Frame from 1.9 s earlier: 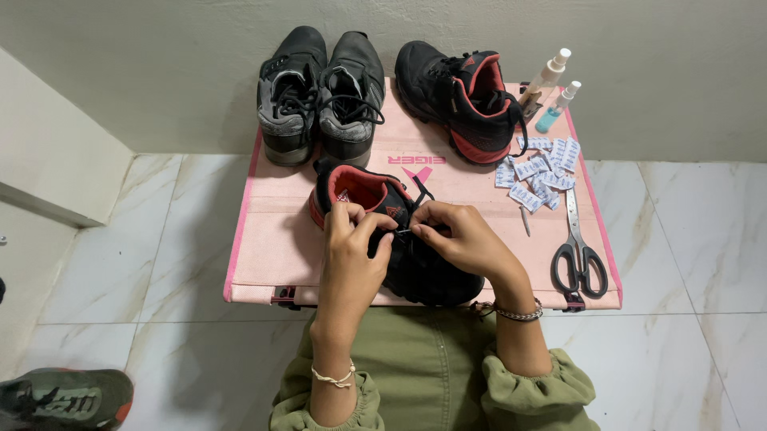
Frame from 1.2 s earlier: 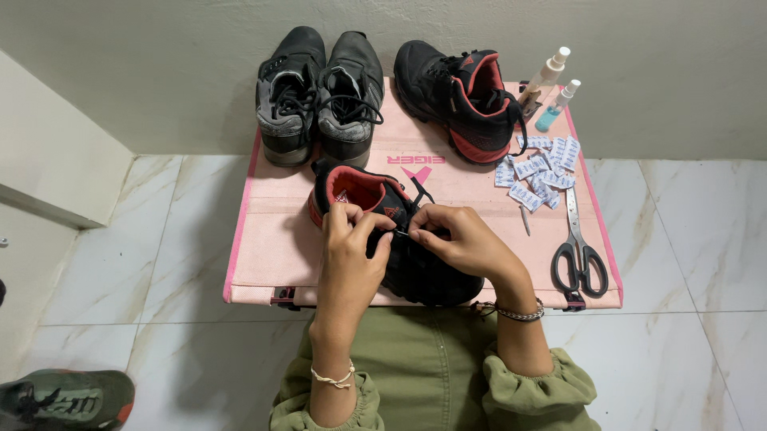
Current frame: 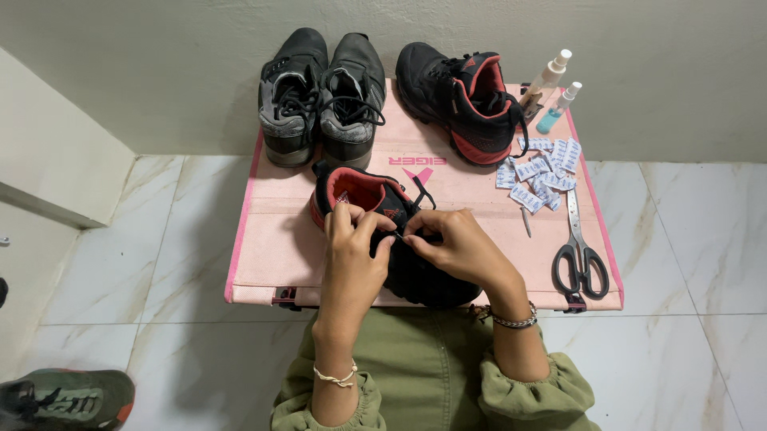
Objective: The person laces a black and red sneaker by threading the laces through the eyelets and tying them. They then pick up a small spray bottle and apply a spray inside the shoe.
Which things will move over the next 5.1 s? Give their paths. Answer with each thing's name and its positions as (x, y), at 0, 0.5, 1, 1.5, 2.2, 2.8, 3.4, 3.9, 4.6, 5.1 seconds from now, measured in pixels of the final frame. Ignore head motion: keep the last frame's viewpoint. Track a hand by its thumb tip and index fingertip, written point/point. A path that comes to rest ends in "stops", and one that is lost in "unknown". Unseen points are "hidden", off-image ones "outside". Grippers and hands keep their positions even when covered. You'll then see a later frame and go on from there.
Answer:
black shoelace: (403, 232) (402, 231) (400, 227) (399, 228) (394, 231) (414, 222) (421, 225) (418, 219) (403, 225) (406, 229)
left hand: (390, 241)/(388, 231) (392, 243)/(390, 230) (389, 228)/(384, 229) (390, 226)/(385, 228) (370, 212)/(373, 208) (384, 238)/(387, 237) (386, 251)/(379, 249) (401, 241)/(399, 252) (334, 225)/(357, 242) (389, 244)/(376, 245)
right hand: (409, 238)/(404, 235) (409, 231)/(400, 228) (408, 226)/(401, 220) (404, 227)/(399, 222) (406, 232)/(406, 233) (435, 201)/(442, 223) (463, 189)/(476, 221) (449, 191)/(455, 219) (407, 239)/(415, 179) (397, 261)/(414, 190)

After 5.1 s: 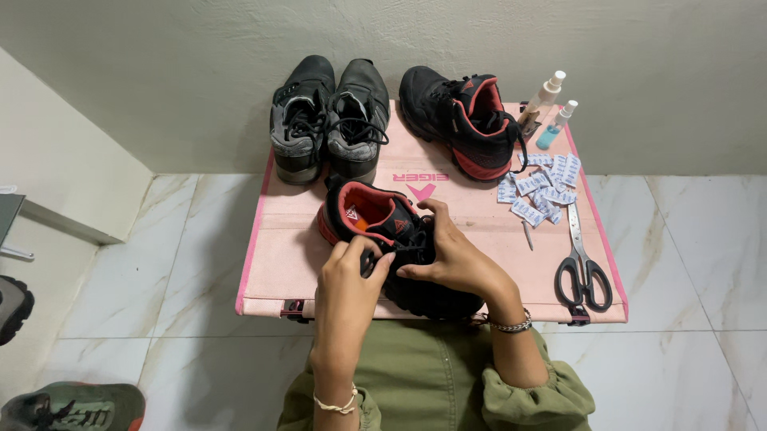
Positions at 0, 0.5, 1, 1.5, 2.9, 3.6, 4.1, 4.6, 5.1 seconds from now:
black shoelace: (409, 243) (411, 242) (410, 240) (407, 245) (410, 228) stops
left hand: (392, 257)/(379, 258) (364, 233)/(369, 260) (393, 243)/(386, 231) (391, 255)/(395, 249) (364, 243)/(362, 242) (357, 243)/(350, 240) (361, 244)/(354, 239) stops
right hand: (401, 274)/(416, 206) (398, 274)/(414, 211) (417, 237)/(417, 213) (413, 253)/(420, 244) (464, 216)/(454, 228) (468, 213)/(454, 221) stops

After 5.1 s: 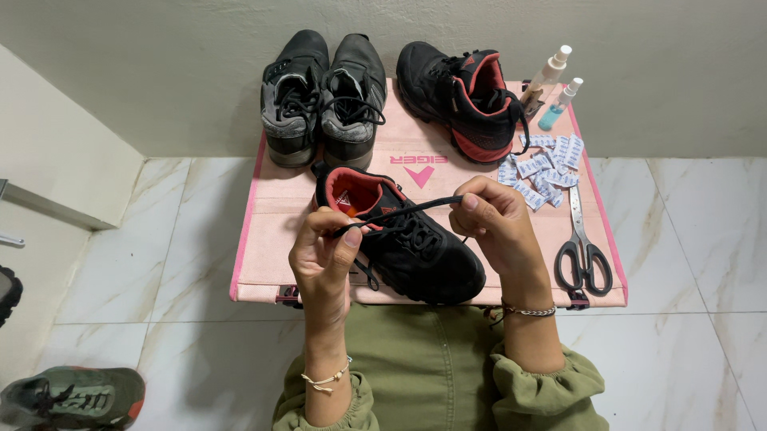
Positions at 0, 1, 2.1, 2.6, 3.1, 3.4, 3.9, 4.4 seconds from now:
black shoelace: (405, 211) (403, 201) (402, 197) (406, 206) (424, 226) (408, 217) (399, 223) (398, 222)
left hand: (357, 229)/(351, 225) (340, 205)/(346, 211) (327, 217)/(329, 215) (366, 220)/(367, 219) (418, 254)/(417, 258) (399, 227)/(399, 229) (391, 237)/(386, 226) (390, 238)/(385, 227)
right hand: (465, 196)/(454, 205) (462, 199)/(450, 194) (468, 186)/(460, 177) (462, 188)/(454, 181) (451, 182)/(434, 178) (417, 215)/(412, 195) (403, 225)/(402, 215) (404, 226)/(397, 209)

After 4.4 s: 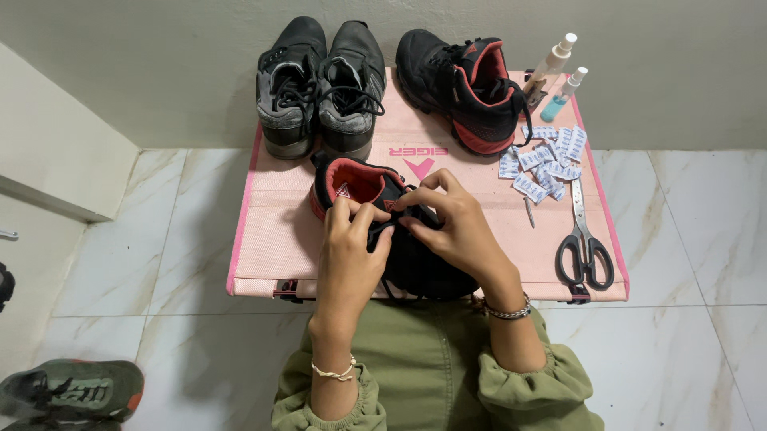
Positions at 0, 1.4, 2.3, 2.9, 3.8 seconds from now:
black shoelace: (398, 217) (410, 209) (419, 199) (417, 201) (425, 206)
right hand: (404, 221)/(397, 204) (425, 191)/(431, 188) (449, 176)/(457, 177) (432, 198)/(432, 190) (466, 169)/(468, 172)

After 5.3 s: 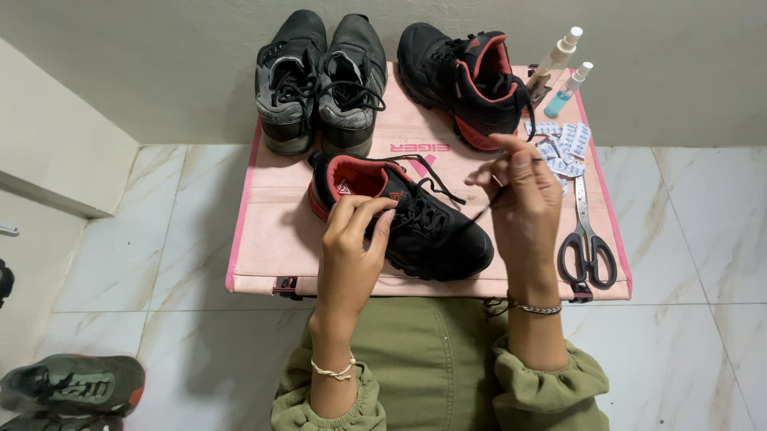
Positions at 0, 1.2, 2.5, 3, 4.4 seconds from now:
black shoelace: (433, 213) (404, 214) (399, 214) (400, 215) (406, 214)
left hand: (389, 212)/(394, 206) (392, 224)/(392, 216) (383, 206)/(362, 196) (343, 201)/(350, 204) (364, 214)/(362, 233)
right hand: (520, 153)/(492, 136) (417, 218)/(411, 217) (418, 205)/(400, 197) (424, 201)/(411, 191) (426, 220)/(426, 193)

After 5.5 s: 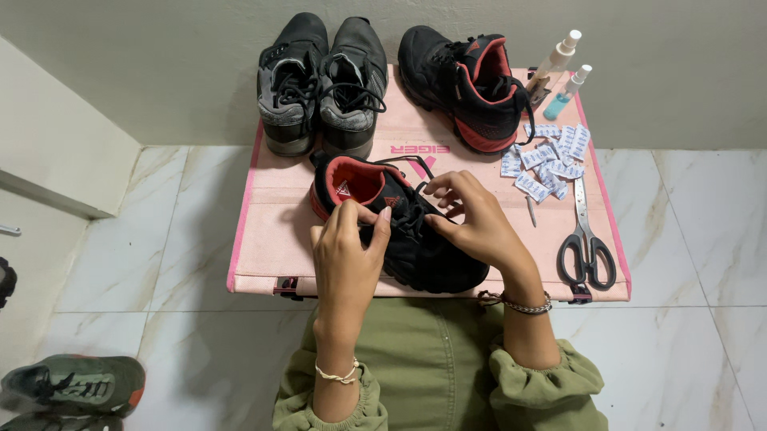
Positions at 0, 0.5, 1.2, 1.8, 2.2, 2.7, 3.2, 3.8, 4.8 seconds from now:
black shoelace: (406, 214) (396, 219) (397, 219) (397, 218) (403, 216) (412, 207) (404, 209) (417, 203) (392, 196)
left hand: (388, 211)/(375, 225) (394, 223)/(387, 244) (389, 229)/(393, 229) (374, 231)/(376, 229) (389, 230)/(389, 230) (382, 227)/(393, 222) (372, 209)/(377, 206) (419, 226)/(415, 221) (299, 230)/(314, 241)
right hand: (427, 221)/(427, 191) (398, 233)/(401, 222) (392, 232)/(395, 219) (409, 224)/(401, 211) (422, 206)/(411, 197) (436, 185)/(429, 191) (410, 193)/(405, 182) (418, 215)/(408, 213) (477, 168)/(465, 160)

